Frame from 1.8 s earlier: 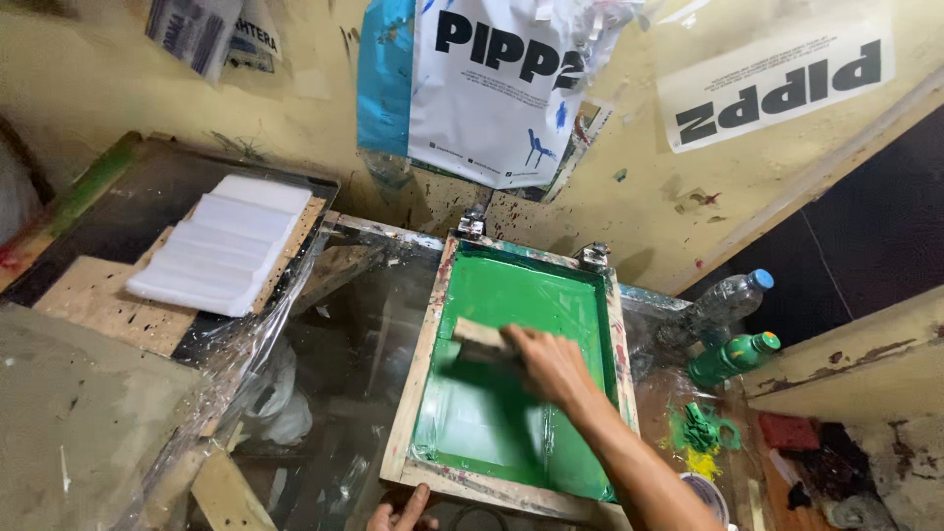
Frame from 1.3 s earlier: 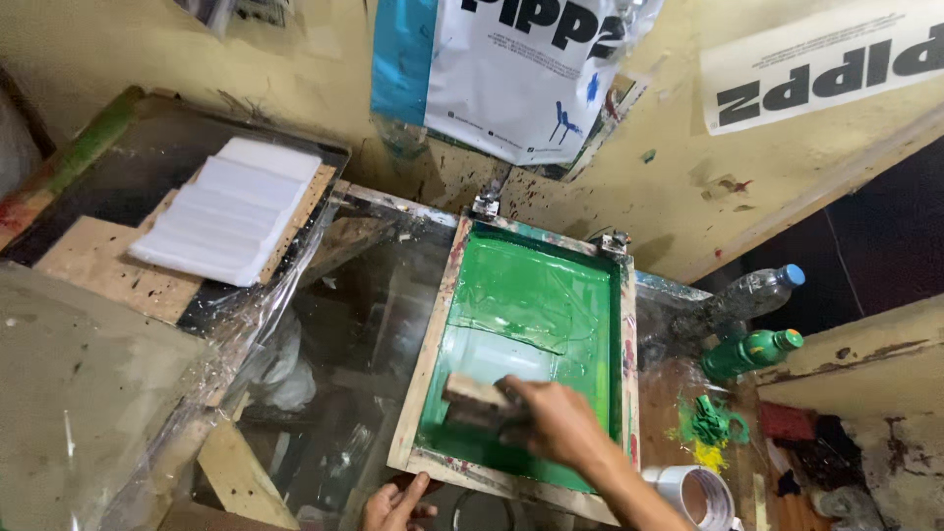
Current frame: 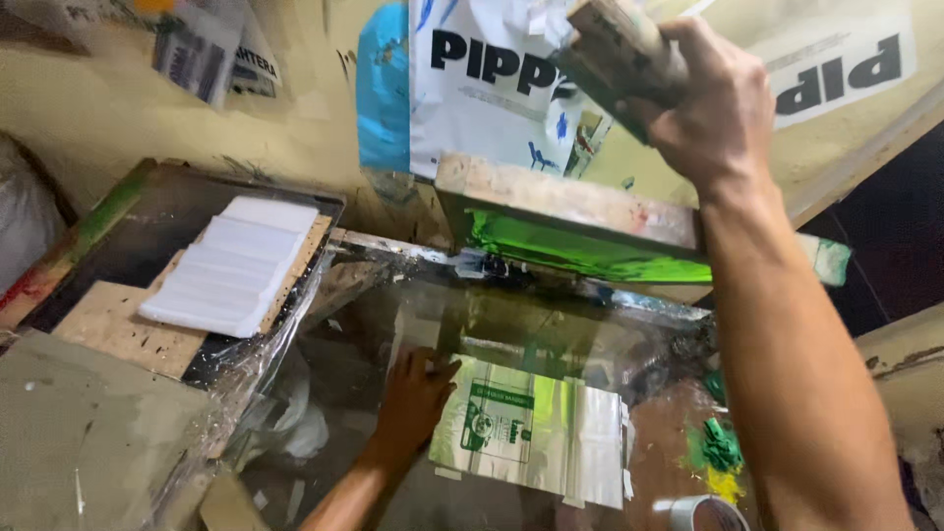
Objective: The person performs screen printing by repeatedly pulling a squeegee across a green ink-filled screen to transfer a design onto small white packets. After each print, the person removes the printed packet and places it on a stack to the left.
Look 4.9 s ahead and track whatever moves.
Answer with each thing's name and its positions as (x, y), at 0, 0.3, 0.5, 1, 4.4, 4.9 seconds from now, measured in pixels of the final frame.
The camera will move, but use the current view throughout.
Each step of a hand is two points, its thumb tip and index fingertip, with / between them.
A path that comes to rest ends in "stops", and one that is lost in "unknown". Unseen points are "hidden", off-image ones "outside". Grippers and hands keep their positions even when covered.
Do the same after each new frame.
wooden squeegee: (627, 62) (622, 69) (623, 67) (625, 64) (590, 106) (576, 93)
wooden printing screen with green ink: (619, 229) (612, 223) (610, 224) (605, 226) (569, 223) (569, 227)
right hand: (622, 109)/(661, 45) (629, 99)/(673, 54) (630, 102)/(667, 32) (628, 107)/(658, 38) (648, 153)/(686, 129) (662, 147)/(703, 120)

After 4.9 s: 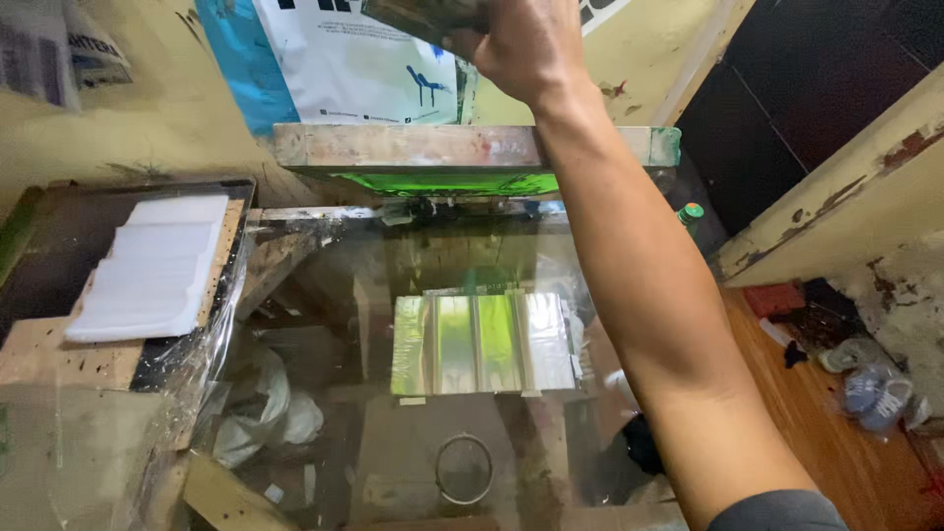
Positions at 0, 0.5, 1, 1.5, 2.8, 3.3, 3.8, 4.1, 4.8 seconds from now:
wooden squeegee: (435, 15) (435, 57) (428, 28) (419, 17) (467, 240) (438, 257) (433, 371) (442, 354) (442, 275)
wooden printing screen with green ink: (469, 159) (481, 204) (463, 179) (459, 173) (460, 303) (466, 309) (470, 315) stops
right hand: (536, 54)/(566, 15) (465, 97)/(460, 46) (451, 88)/(451, 11) (448, 82)/(443, 0) (487, 272)/(485, 221) (456, 270)/(449, 246) (461, 382)/(446, 356) (466, 377)/(454, 344) (461, 285)/(443, 263)

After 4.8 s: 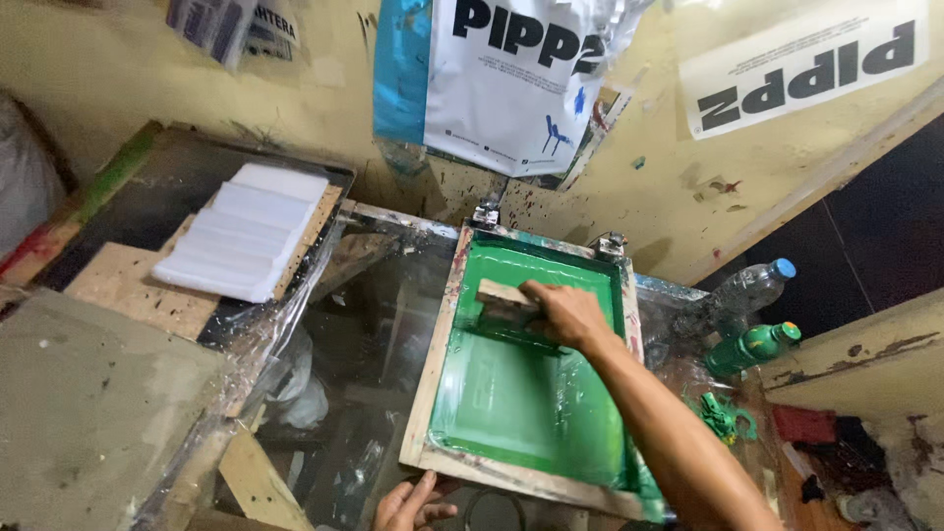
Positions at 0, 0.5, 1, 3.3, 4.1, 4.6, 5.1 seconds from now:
wooden squeegee: (516, 310) (655, 50) (638, 45) hidden (532, 292) (496, 345) (497, 388)
wooden printing screen with green ink: (534, 361) (637, 226) (630, 199) hidden hidden (529, 360) (526, 358)
clear plastic packet: (535, 399) (535, 399) (535, 400) outside hidden hidden hidden
left hand: (434, 479)/(446, 492) (475, 321)/(475, 303) (463, 360)/(472, 345) outside unknown
right hand: (532, 325)/(521, 299) (648, 87)/(695, 35) (635, 80)/(675, 21) unknown

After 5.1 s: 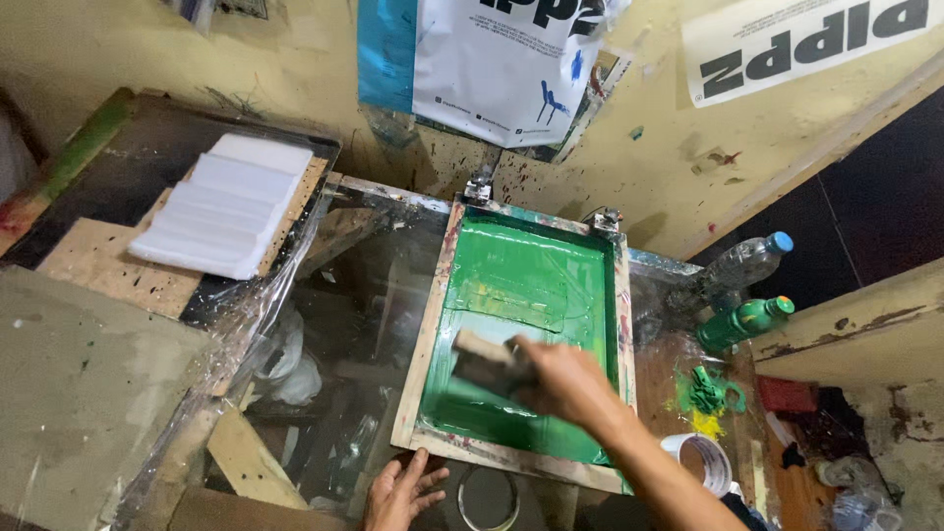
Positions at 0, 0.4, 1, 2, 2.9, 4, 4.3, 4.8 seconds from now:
wooden squeegee: (496, 366) (490, 356) (640, 122) (646, 16) (642, 15) (630, 21) (641, 32) (664, 53)
wooden printing screen with green ink: (524, 336) (526, 342) (589, 254) (632, 186) (631, 181) (609, 184) (614, 190) (626, 202)
clear plastic packet: hidden hidden (532, 374) (534, 380) (538, 379) (468, 381) (334, 367) (98, 338)
left hand: (421, 458)/(398, 469) (424, 463)/(426, 471) (440, 312)/(493, 299) (478, 342)/(464, 321) (459, 336)/(471, 332) (403, 337)/(404, 331) (292, 322)/(290, 322) (14, 289)/(10, 282)
right hand: (530, 398)/(510, 360) (524, 365)/(504, 343) (658, 165)/(681, 126) (647, 67)/outside (648, 67)/outside (620, 64)/(638, 2) unknown

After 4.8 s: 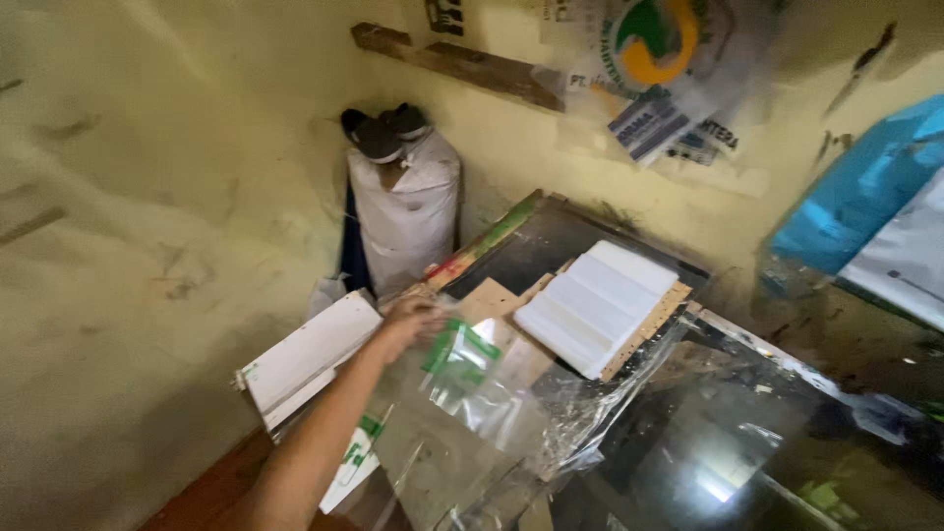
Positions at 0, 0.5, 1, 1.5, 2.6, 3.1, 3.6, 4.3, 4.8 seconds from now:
clear plastic packet: (479, 376) (471, 378) (674, 521) (674, 521) (674, 521) (674, 521) (674, 521) hidden hidden
left hand: (445, 315)/(442, 308) (474, 295)/(454, 282) outside outside outside outside outside outside outside

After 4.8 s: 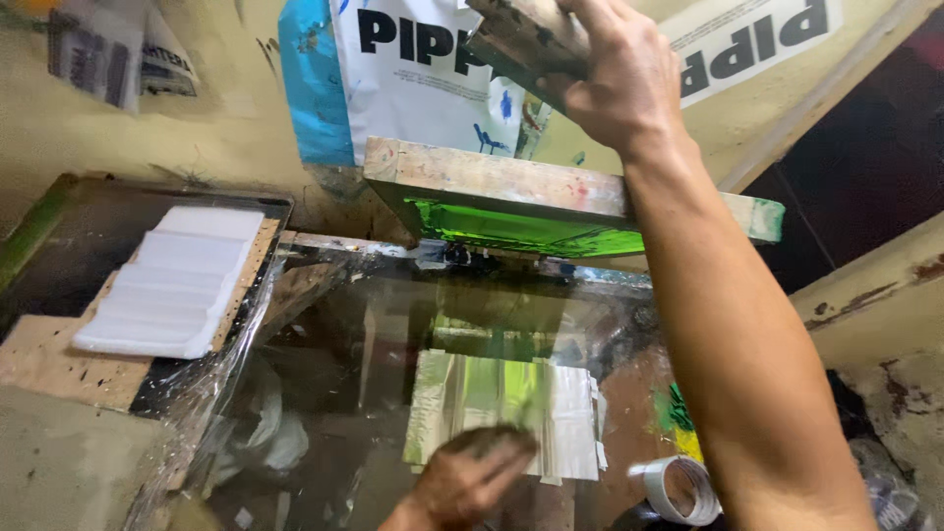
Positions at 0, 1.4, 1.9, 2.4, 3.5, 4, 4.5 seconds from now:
wooden squeegee: (538, 38) hidden (511, 267) (462, 295) (451, 424) (479, 309) (550, 32)
wooden printing screen with green ink: (553, 204) hidden (482, 345) (494, 371) (491, 372) (493, 381) (563, 209)
clear plastic packet: (501, 435) outside outside outside stops
left hand: (507, 472)/(531, 455) outside (374, 458)/(412, 422) (405, 503)/outside (398, 516)/(400, 529) (382, 506)/(415, 514) (422, 367)/(418, 350)

